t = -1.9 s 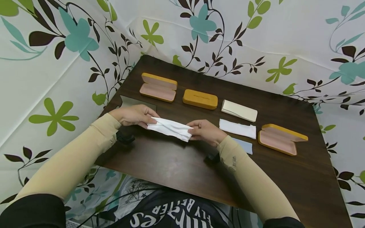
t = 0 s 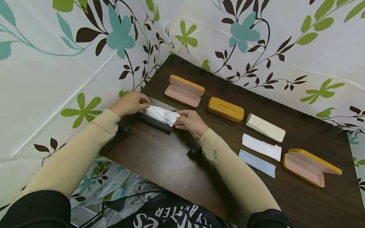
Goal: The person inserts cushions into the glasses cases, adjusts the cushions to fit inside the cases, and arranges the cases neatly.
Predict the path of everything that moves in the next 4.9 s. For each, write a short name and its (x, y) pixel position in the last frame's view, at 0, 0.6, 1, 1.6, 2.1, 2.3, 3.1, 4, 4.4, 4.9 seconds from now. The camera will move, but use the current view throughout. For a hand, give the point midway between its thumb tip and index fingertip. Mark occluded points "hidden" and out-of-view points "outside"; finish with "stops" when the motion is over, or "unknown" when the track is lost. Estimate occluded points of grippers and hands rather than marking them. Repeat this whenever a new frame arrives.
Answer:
black glasses case: (157, 122) (157, 122) (157, 122) (157, 122) (157, 122) (159, 123) (154, 122) (160, 122) (173, 127) (174, 126)
left hand: (147, 105) (147, 108) (142, 108) (150, 115) (148, 114) (149, 104) (143, 113) (149, 118) (171, 115) (208, 121)
right hand: (173, 117) (173, 117) (175, 116) (175, 123) (176, 119) (181, 109) (173, 125) (180, 121) (195, 127) (235, 133)

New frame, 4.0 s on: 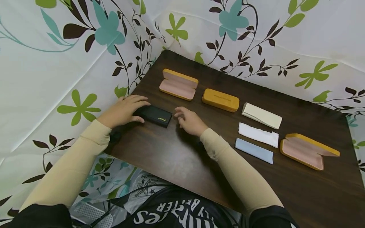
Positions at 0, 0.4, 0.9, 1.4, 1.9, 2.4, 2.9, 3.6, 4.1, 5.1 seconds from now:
black glasses case: (152, 115) (161, 118) (155, 117) stops
light blue folded cloth: (254, 151) (254, 151) (254, 151) (254, 151) (254, 151) (254, 151) (255, 147) (257, 146) (256, 143) (254, 137)
left hand: (143, 112) (165, 109) (201, 112) (230, 125) (239, 132) (242, 133) (244, 135) (241, 134) (241, 133) (241, 128)
right hand: (174, 114) (189, 120) (230, 123) (279, 138) (287, 147) (283, 146) (277, 150) (277, 151) (276, 143) (273, 133)

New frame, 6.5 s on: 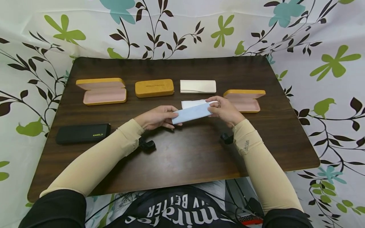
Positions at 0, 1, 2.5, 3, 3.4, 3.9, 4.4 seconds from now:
light blue folded cloth: (193, 113) (217, 109) (244, 103) (245, 102) (244, 104) stops
left hand: (178, 114) (203, 106) (230, 96) (229, 96) (227, 95) (226, 93) (229, 96)
right hand: (206, 105) (232, 104) (260, 98) (262, 97) (262, 98) (261, 98) (255, 100)

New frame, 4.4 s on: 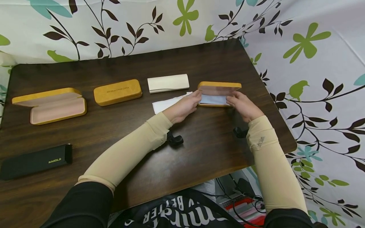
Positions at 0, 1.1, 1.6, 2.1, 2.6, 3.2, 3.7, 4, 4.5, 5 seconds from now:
yellow glasses case: (218, 94) (218, 94) (218, 94) (217, 95) (217, 95) (217, 96) (217, 98) (218, 99) (217, 102) (214, 101)
left hand: (200, 92) (205, 97) (202, 94) (197, 83) (201, 87) (201, 91) (201, 96) (200, 98) (200, 103) (200, 109)
right hand: (229, 93) (227, 93) (231, 92) (243, 85) (239, 84) (239, 86) (240, 90) (240, 92) (240, 100) (229, 102)

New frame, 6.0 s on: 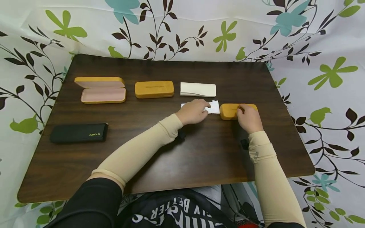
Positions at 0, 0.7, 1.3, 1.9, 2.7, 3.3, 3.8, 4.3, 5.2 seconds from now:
yellow glasses case: (236, 111) (225, 118) stops
white folded cloth: (209, 108) (195, 110) (194, 110) (193, 109) (193, 108) (193, 108) (189, 106) (175, 104) (185, 104)
left hand: (208, 108) (184, 105) (180, 106) (180, 105) (180, 105) (180, 102) (179, 102) (178, 99) (179, 102)
right hand: (239, 106) (217, 102) (217, 103) (214, 103) (212, 101) (209, 99) (201, 96) (190, 89) (197, 90)

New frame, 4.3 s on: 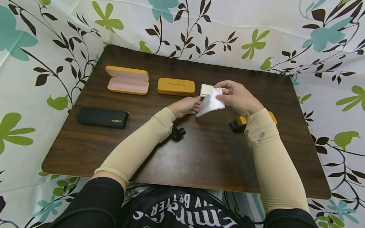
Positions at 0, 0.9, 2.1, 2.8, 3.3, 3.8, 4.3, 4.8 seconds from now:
white folded cloth: (210, 103) (214, 105) (200, 104) (179, 100) (160, 100) (144, 99) (133, 94) (130, 89)
left hand: (200, 100) (201, 103) (187, 96) (167, 95) (146, 96) (128, 95) (118, 89) (111, 78)
right hand: (215, 92) (222, 93) (213, 93) (191, 88) (171, 87) (155, 87) (147, 84) (145, 78)

